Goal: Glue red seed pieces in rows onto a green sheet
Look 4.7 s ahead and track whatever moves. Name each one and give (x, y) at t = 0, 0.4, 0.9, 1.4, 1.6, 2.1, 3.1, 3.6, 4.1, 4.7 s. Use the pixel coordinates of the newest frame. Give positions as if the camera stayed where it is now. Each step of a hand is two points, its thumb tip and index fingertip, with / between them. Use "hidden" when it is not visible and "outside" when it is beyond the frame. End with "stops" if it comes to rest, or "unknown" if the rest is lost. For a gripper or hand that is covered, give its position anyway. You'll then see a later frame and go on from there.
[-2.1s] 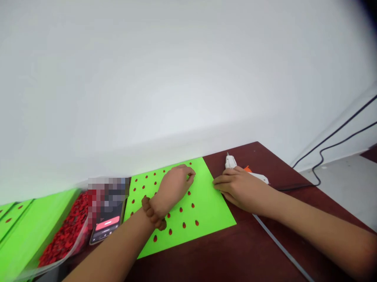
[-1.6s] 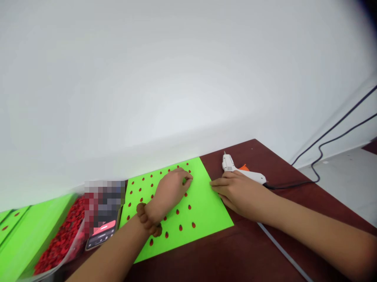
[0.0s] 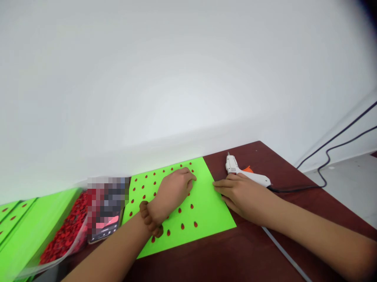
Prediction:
left hand: (189, 181)/(195, 183) (188, 185)/(194, 186) (72, 223)/(76, 221) (74, 220)/(73, 226) (75, 199)/(83, 196) (184, 190)/(187, 195) (189, 189)/(191, 193) (193, 192)/(193, 194) (195, 188)/(194, 192) (195, 187)/(193, 191)
right hand: (222, 196)/(216, 196) (222, 197)/(214, 194) (218, 208)/(208, 204) (216, 207)/(210, 202) (216, 202)/(208, 201) stops

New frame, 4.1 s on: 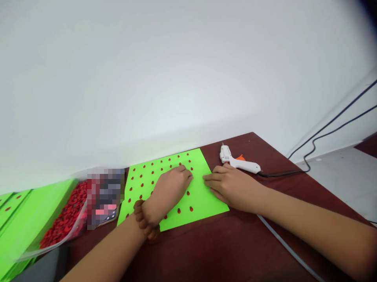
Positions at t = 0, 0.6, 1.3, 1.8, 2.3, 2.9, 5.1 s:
left hand: (190, 177)/(189, 181) (190, 175)/(188, 180) (194, 175)/(193, 177) (194, 179)/(193, 180) (193, 176)/(192, 177) (195, 178)/(193, 181) (78, 206)/(83, 190)

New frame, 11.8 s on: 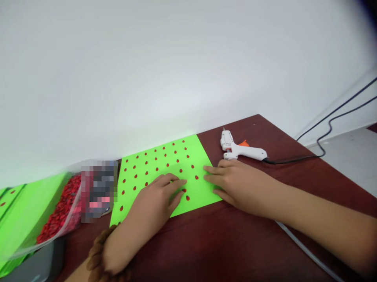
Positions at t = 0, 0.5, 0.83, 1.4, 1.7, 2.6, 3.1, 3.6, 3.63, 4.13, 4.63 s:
red seed piece: (184, 190) (185, 190) hidden hidden hidden hidden hidden hidden hidden (201, 195) (201, 195)
left hand: (181, 192)/(187, 186) (179, 191)/(182, 192) (182, 192)/(180, 193) (185, 192)/(186, 194) (193, 191)/(192, 194) (200, 197)/(201, 197) (197, 198)/(202, 200) (197, 197)/(198, 202) (198, 197)/(198, 203) (176, 193)/(172, 168) (175, 199)/(172, 175)
right hand: (213, 188)/(207, 183) (213, 189)/(207, 184) (213, 188)/(207, 184) (213, 188)/(207, 184) (213, 188)/(206, 183) (213, 188)/(206, 182) (214, 187)/(207, 183) (214, 187)/(206, 183) (214, 187)/(207, 183) (225, 157)/(216, 155) (251, 159)/(240, 147)

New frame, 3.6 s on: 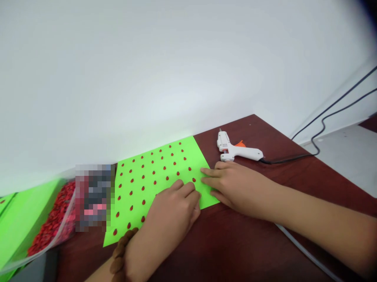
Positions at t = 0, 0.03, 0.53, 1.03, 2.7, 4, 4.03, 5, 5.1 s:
white hot glue gun: (233, 150) (233, 150) (233, 150) (236, 152) (209, 134) (211, 135) (212, 134) (216, 139) (216, 139)
left hand: (195, 200)/(196, 206) (196, 201)/(196, 206) (174, 196)/(169, 172) (173, 203)/(169, 179) unknown
right hand: (212, 190)/(204, 186) (212, 190)/(204, 186) (222, 159)/(213, 157) (248, 160)/(237, 148) (208, 141)/(219, 153) (210, 142)/(221, 154) (211, 141)/(222, 154) (214, 146)/(228, 158) (214, 145)/(228, 158)

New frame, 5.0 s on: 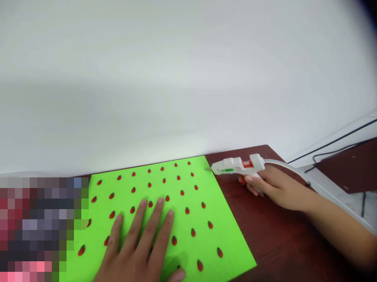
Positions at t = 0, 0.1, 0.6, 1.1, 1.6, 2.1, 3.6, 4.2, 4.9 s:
white hot glue gun: (240, 167) (240, 167) (242, 169) (249, 172) (248, 174) (252, 175) (265, 194) (292, 196) (274, 207)
right hand: (244, 177)/(254, 194) (244, 176)/(254, 194) (247, 178)/(258, 195) (255, 183)/(266, 201) (255, 184)/(266, 200) (261, 185)/(272, 200) (269, 206)/(285, 223) (294, 210)/(301, 224) (285, 218)/(284, 226)

